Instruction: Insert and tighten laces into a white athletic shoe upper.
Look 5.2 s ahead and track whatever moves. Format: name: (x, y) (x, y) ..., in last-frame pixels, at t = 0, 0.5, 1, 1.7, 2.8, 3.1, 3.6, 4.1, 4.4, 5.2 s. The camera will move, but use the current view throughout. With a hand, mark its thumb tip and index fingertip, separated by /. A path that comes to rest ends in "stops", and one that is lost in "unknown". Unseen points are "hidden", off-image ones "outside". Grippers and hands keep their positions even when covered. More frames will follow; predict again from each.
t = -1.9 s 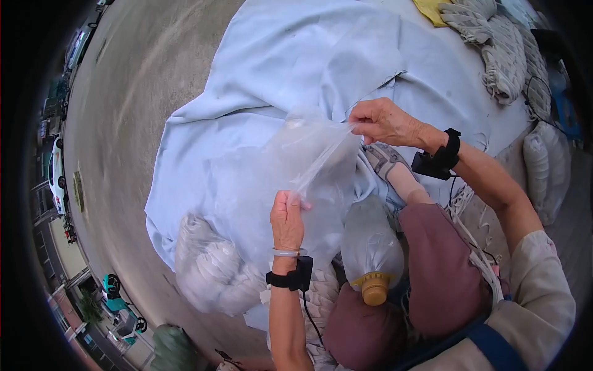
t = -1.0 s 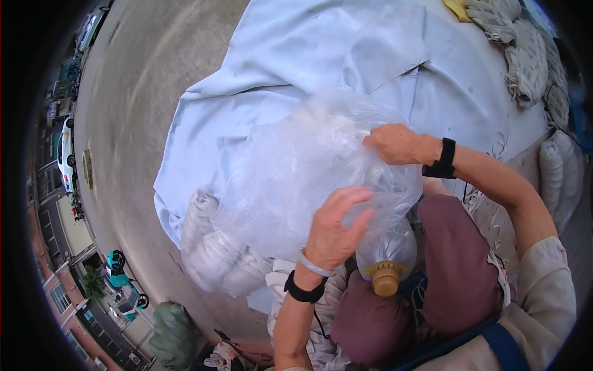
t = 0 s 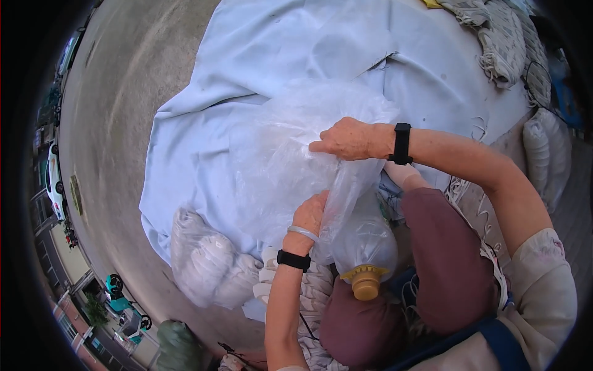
clear plastic bag: (310, 162) (321, 156) (331, 165) (330, 164) (326, 170) (337, 144) (280, 142) (297, 163) (258, 170) (207, 216)
stack of white shoe uppers: (296, 153) (296, 153) (296, 153) (296, 153) (296, 153) (296, 153) (296, 153) (296, 153) (304, 161) (249, 152)
left hand: (327, 202)/(325, 194) (313, 189)/(301, 172) (323, 193)/(312, 196) (297, 185)/(285, 178) (344, 202)/(329, 192) (332, 188)/(320, 178) (255, 167)/(275, 172) (185, 218)/(196, 214) (185, 235)/(189, 210) (170, 316)/(195, 296)
right hand: (339, 151)/(317, 146) (391, 118)/(379, 100) (364, 191)/(361, 181) (350, 142)/(345, 121) (377, 130)/(377, 127) (361, 69)/(356, 84) (316, 175)/(311, 153) (402, 144)/(394, 138) (350, 169)/(341, 163) (293, 133)/(280, 131)

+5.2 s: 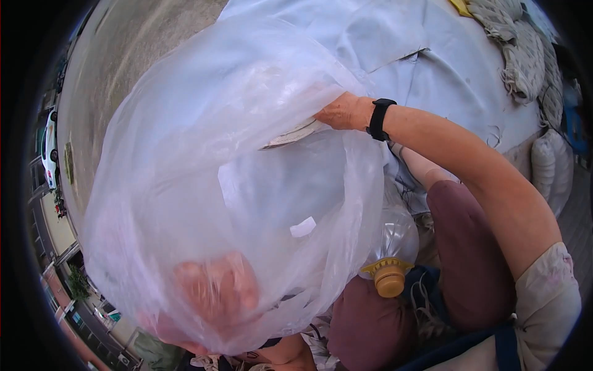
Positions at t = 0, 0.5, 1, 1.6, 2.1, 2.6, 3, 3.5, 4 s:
clear plastic bag: (222, 176) (255, 124) (282, 120) (238, 64) (330, 212) (145, 240) (274, 320) (282, 342) (327, 343)
stack of white shoe uppers: (278, 111) (310, 135) (501, 85) (571, 186) hidden hidden hidden outside hidden
left hand: (156, 314)/(193, 287) (212, 181)/(206, 174) (179, 180)/(187, 167) (413, 49)/(402, 38) (517, 203)/(502, 175) outside/(353, 261) unknown
right hand: (316, 108)/(302, 104) (366, 112)/(347, 108) (518, 117)/(501, 97) (550, 204)/(540, 184) (565, 216)/(554, 188) (520, 330)/(530, 323) outside (472, 328)/(483, 332) (463, 330)/(443, 332)

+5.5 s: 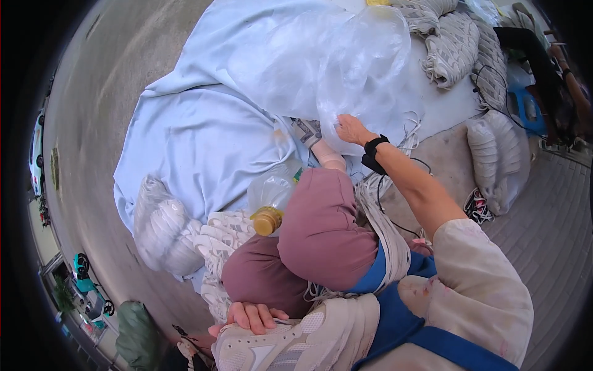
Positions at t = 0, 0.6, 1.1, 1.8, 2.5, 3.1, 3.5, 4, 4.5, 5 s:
clear plastic bag: (329, 65) (322, 69) (328, 79) (342, 79) (352, 100) stops
stack of white shoe uppers: (301, 341) (301, 332) (300, 328) (298, 334) outside (322, 370) (316, 366) (299, 361) (255, 340) (218, 293)
left hand: (210, 328)/(245, 326) (204, 337)/(233, 336) (203, 330)/(232, 330) (196, 317)/(239, 317) (239, 360)/(277, 363) (251, 358)/(284, 354) (246, 365)/(259, 347) (219, 353)/(220, 325) (182, 351)/(162, 318) (154, 357)/(141, 297)
right hand: (336, 127)/(338, 124) (336, 99)/(337, 96) (339, 141)/(340, 140) (357, 156)/(358, 152) (417, 152)/(415, 138) (403, 360)/(386, 359) outside/(392, 355) outside/(328, 361) outside/(289, 348) (306, 256)/(247, 245)

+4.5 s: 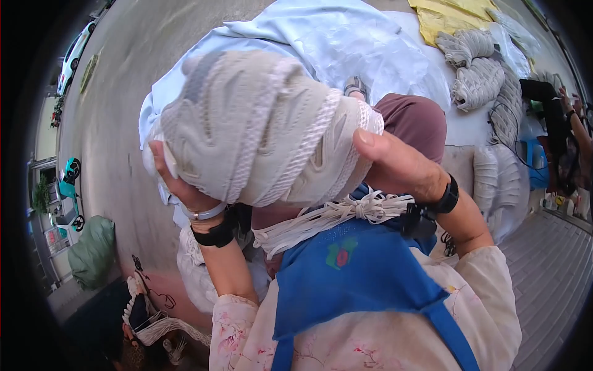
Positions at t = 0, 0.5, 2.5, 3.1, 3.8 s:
stack of white shoe uppers: (264, 130) (271, 71) (302, 121) (307, 129) (312, 129)
clear plastic bottle with yellow cap: (302, 134) (302, 134) (318, 132) (318, 142) hidden
left hand: (162, 152)/(167, 126) (160, 90)/(193, 65) (288, 145)/(280, 134) (283, 151)/(285, 141) (293, 146)/(296, 131)
right hand: (357, 142)/(300, 129) (344, 77)/(303, 68) (314, 112)/(304, 127) (318, 130)/(312, 142) (339, 95)/(339, 95)

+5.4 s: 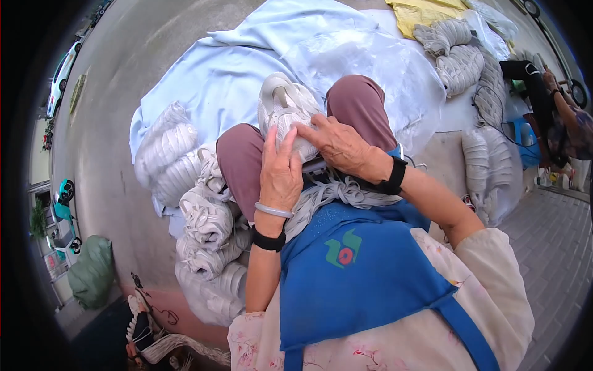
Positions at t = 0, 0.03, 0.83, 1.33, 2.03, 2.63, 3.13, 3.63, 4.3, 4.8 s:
bundle of white shoelaces: (329, 193) (329, 193) (329, 193) (329, 193) (332, 195) (336, 190) (348, 180) (350, 180) (360, 182) (364, 201)
single white shoelace: hidden hidden hidden hidden hidden hidden hidden hidden (393, 162) (487, 137)
left hand: (295, 155)/(288, 129) (298, 158)/(292, 131) (297, 163)/(290, 128) (292, 157)/(284, 119) (307, 172)/(303, 135) (290, 156)/(290, 120) (358, 194)/(352, 165) (355, 193)/(349, 172) (369, 196)/(358, 176) (373, 218)/(368, 194)
right hand: (318, 144)/(301, 130) (320, 145)/(304, 130) (319, 143)/(315, 134) (309, 135)/(307, 128) (360, 204)/(354, 192) (379, 177)/(374, 175) (378, 167)/(373, 154) (390, 171)/(388, 164) (397, 167)/(395, 160) (569, 94)/(574, 98)

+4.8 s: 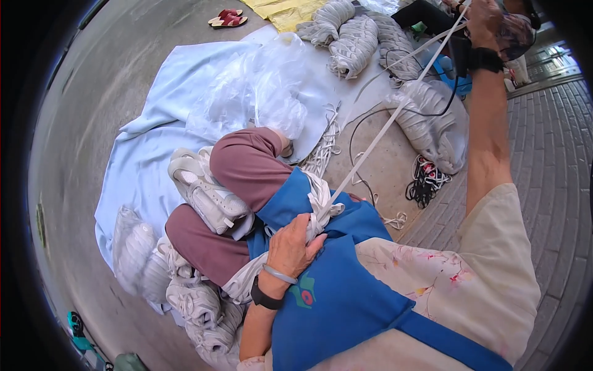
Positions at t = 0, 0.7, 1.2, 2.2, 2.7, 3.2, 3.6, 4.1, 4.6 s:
stack of white shoe uppers: (208, 190) (208, 190) (208, 190) (203, 181) (203, 184) (204, 180) (196, 196) stops
bundle of white shoelaces: (313, 223) (280, 237) stops
single white shoelace: (408, 97) (209, 213) (221, 233) (212, 215) (209, 218) (213, 217) (204, 213) (199, 205) (207, 219)
left hand: (324, 239)/(308, 220) (151, 266)/(177, 262) (116, 322)/(125, 322) (226, 209)/(238, 210) (225, 208)/(237, 208) (226, 205)/(245, 209) (176, 246)/(195, 239) (188, 270)/(214, 256) (214, 268)/(229, 269)
right hand: (477, 7)/(484, 8) (202, 240)/(167, 191) (307, 162)/(314, 163) (250, 210)/(248, 197) (246, 212)/(248, 203) (248, 211)/(251, 197) (228, 166)/(229, 179) (259, 144)/(251, 143) (279, 167)/(264, 169)

